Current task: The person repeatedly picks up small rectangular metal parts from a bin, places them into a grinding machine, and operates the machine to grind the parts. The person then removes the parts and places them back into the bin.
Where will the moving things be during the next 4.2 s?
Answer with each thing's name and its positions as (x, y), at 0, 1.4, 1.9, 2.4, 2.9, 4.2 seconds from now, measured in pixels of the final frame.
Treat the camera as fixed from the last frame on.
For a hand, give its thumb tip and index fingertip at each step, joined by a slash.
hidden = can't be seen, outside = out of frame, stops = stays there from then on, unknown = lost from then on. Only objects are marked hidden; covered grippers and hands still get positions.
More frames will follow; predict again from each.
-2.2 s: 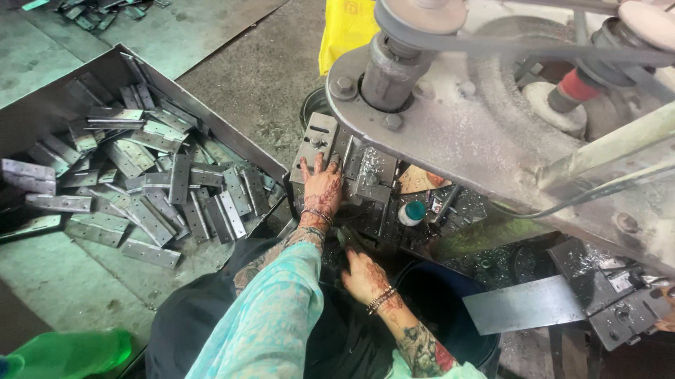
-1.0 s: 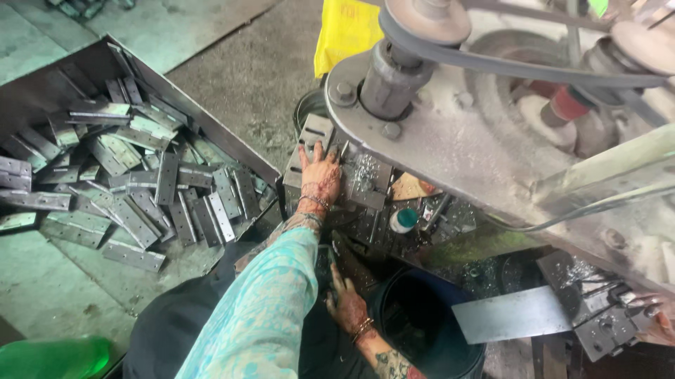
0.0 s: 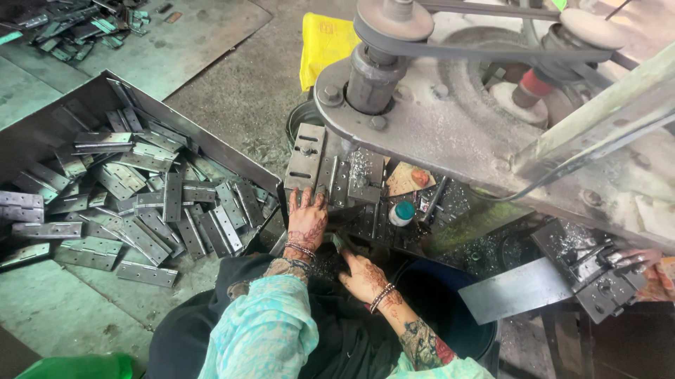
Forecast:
steel hinge with holes: (333, 177) (330, 172) (332, 171) (335, 173) (335, 168) (335, 158)
left hand: (324, 210)/(326, 196) (328, 207)/(325, 186) (327, 200)/(325, 186) (329, 200)/(327, 190) (328, 197)/(329, 186) (331, 191)/(332, 185)
right hand: (341, 275)/(343, 248) (341, 255)/(347, 223) (338, 286)/(346, 251) (340, 283)/(346, 245) (347, 280)/(350, 250) (350, 279)/(351, 251)

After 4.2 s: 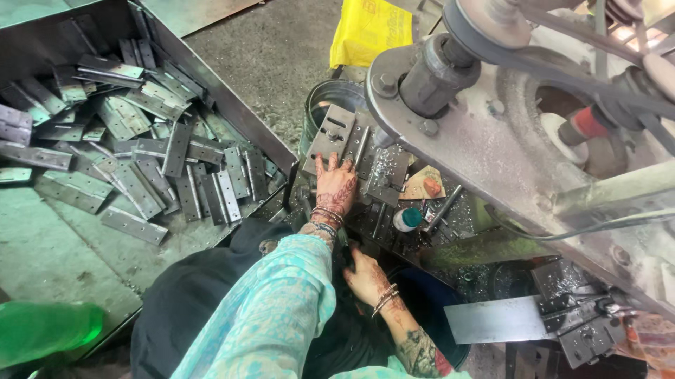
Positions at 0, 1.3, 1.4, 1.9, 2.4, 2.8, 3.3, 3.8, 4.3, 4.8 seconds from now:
dark metal machine lever: (345, 244) (339, 248) (342, 241) (341, 254) (346, 235) (338, 232) (343, 234) (347, 236) (345, 232) (341, 251)
steel hinge with holes: (361, 147) (364, 139) (364, 139) (372, 134) (365, 131) (365, 131) (365, 131) (365, 131) hidden hidden
steel hinge with holes: (221, 197) (221, 197) (221, 197) (221, 197) (206, 191) (196, 187) (211, 179) (332, 178) (354, 164) (359, 161)
left hand: (350, 181)/(351, 175) (350, 179)/(351, 163) (353, 179)/(352, 161) (356, 170)/(353, 154) (235, 178)/(226, 160) (225, 210)/(209, 198) (220, 190)/(195, 180) (314, 187)/(305, 162) (341, 198)/(342, 181) (338, 193)/(346, 180)
right hand: (347, 274)/(353, 246) (333, 275)/(344, 244) (342, 274)/(349, 244) (334, 286)/(343, 259) (353, 258)/(356, 235) (347, 265)/(353, 232) (347, 268)/(354, 235) (344, 269)/(352, 239) (340, 272)/(355, 234) (331, 286)/(349, 253)

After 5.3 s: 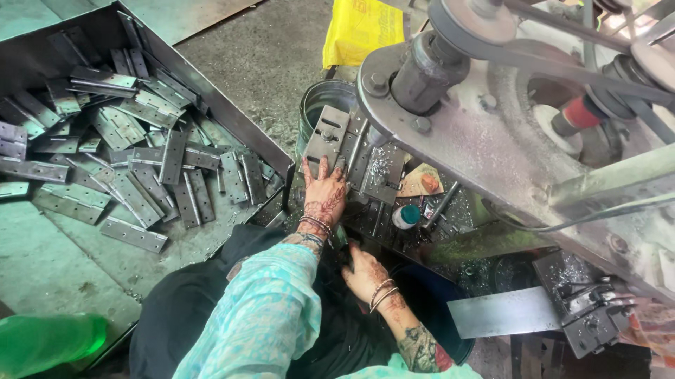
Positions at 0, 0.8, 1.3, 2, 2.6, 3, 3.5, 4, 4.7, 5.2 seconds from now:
dark metal machine lever: (342, 240) (339, 249) (338, 237) (336, 243) (337, 244) (339, 241) (339, 241) (339, 241) (337, 250) (338, 254)
steel hinge with holes: (353, 154) (355, 143) (357, 142) (353, 143) (346, 180) (349, 196) (357, 198) (347, 171) (350, 169) (351, 164)
left hand: (342, 186)/(345, 173) (348, 168)/(351, 153) (347, 170)/(347, 154) (344, 172)/(343, 161) (328, 207)/(335, 188) (322, 200)/(324, 186) (319, 187)/(317, 164) (339, 207)/(338, 185) (343, 195)/(345, 176) (344, 194)/(346, 176)
right hand: (345, 274)/(351, 245) (337, 285)/(345, 261) (343, 273)/(345, 247) (339, 280)/(340, 256) (337, 275)/(342, 250) (361, 244)/(375, 216) (377, 223)/(383, 210) (347, 240)/(357, 209) (336, 284)/(348, 255) (334, 288)/(347, 252)

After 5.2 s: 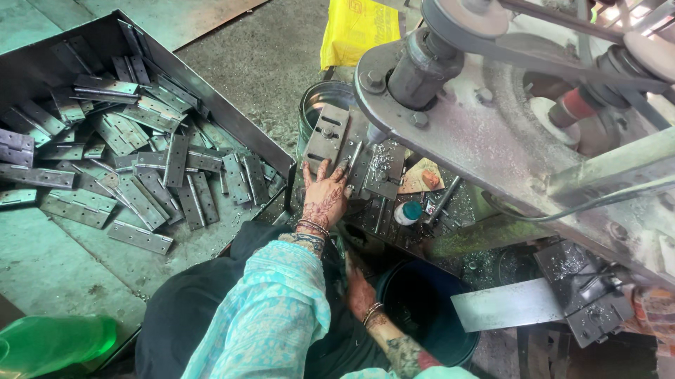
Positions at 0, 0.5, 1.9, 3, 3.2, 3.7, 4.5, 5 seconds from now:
dark metal machine lever: (341, 251) (343, 240) (346, 241) (337, 234) (335, 230) (336, 232) (335, 233) (342, 233)
steel hinge with holes: (352, 161) (352, 159) (358, 140) (353, 132) (353, 132) (353, 132) (353, 132) hidden
steel hinge with holes: (237, 179) (237, 179) (237, 179) (237, 179) (237, 179) (228, 173) (287, 165) (350, 174)
left hand: (345, 191)/(347, 174) (347, 186)/(346, 171) (353, 177)/(350, 158) (235, 194)/(225, 181) (244, 195)/(231, 182) (251, 191)/(233, 176) (292, 177)/(284, 157) (333, 202)/(345, 185)
right hand: (338, 285)/(349, 249) (351, 273)/(357, 247) (352, 273)/(356, 243) (341, 264)/(344, 234) (344, 263)/(345, 234) (341, 266)/(345, 236) stops

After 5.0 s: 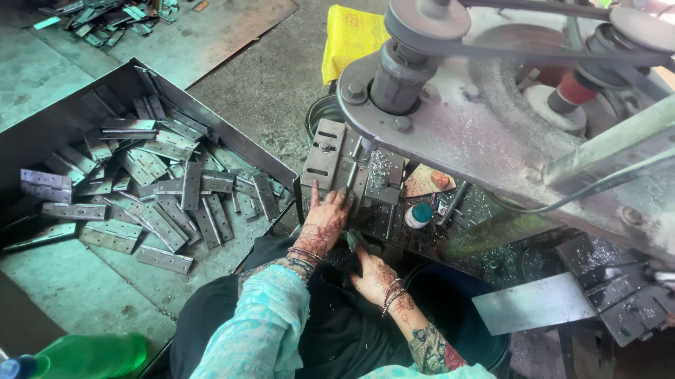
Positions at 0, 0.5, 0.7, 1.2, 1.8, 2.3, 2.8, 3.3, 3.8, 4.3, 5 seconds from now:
dark metal machine lever: (353, 241) (353, 244) (350, 265) (350, 243) (348, 242) (349, 259) (349, 258) (347, 245) stops
steel hinge with holes: (351, 182) (355, 171) (353, 172) (351, 162) (353, 158) (354, 156) (354, 151) (351, 149) (348, 183) (348, 198) (376, 192)
left hand: (340, 212)/(351, 194) (342, 205)/(355, 188) (347, 204)/(352, 182) (346, 191)/(346, 181) (347, 196)/(347, 174) (349, 188)/(347, 170) (349, 175)/(350, 159) (349, 177)/(345, 168) (341, 218)/(339, 200) (326, 209)/(328, 192) (346, 187)/(345, 174)
right hand: (351, 276)/(358, 243) (358, 284)/(370, 259) (349, 294)/(361, 265) (358, 274)/(365, 250) (357, 273)/(363, 251) (350, 297)/(358, 260) (349, 289)/(357, 257) (354, 278)/(358, 250) (353, 271)/(359, 245) (369, 237)/(376, 216) (402, 208)/(404, 201)

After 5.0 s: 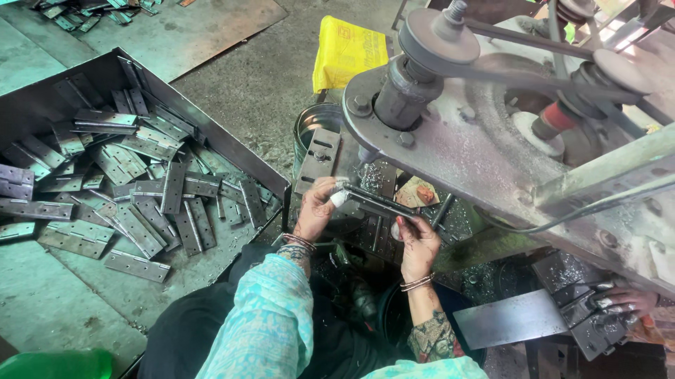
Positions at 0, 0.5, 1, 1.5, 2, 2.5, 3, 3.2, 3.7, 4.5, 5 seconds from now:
dark metal machine lever: (342, 255) (342, 255) (344, 251) (344, 251) (342, 267) (342, 269) (343, 252) (342, 257) (338, 260) (334, 248) (334, 245)
steel hinge with holes: (377, 203) (348, 185) (348, 181) (349, 177) (351, 167) (356, 161) (354, 154) (352, 150) stops
steel hinge with holes: (232, 210) (232, 210) (232, 210) (232, 210) (232, 210) (232, 210) (232, 210) (232, 210) (232, 210) (232, 210) (230, 194)
left hand: (345, 196)/(345, 183) (340, 214)/(334, 196) (339, 214)/(340, 195) (339, 202)/(341, 187) (343, 202)/(343, 187) (349, 198)/(347, 179) (350, 201)/(346, 182) (352, 190)/(342, 171) (259, 171)/(259, 166) (269, 208)/(254, 192) (258, 213)/(245, 189)
right hand: (400, 221)/(402, 214) (351, 226)/(350, 206) (345, 291)/(353, 263) (345, 290)/(355, 257) (340, 303)/(348, 272) (345, 304)/(344, 275) (348, 287)/(350, 263) (349, 288)/(351, 265) (340, 296)/(339, 270) (342, 281)/(342, 254) (344, 280)/(342, 253)

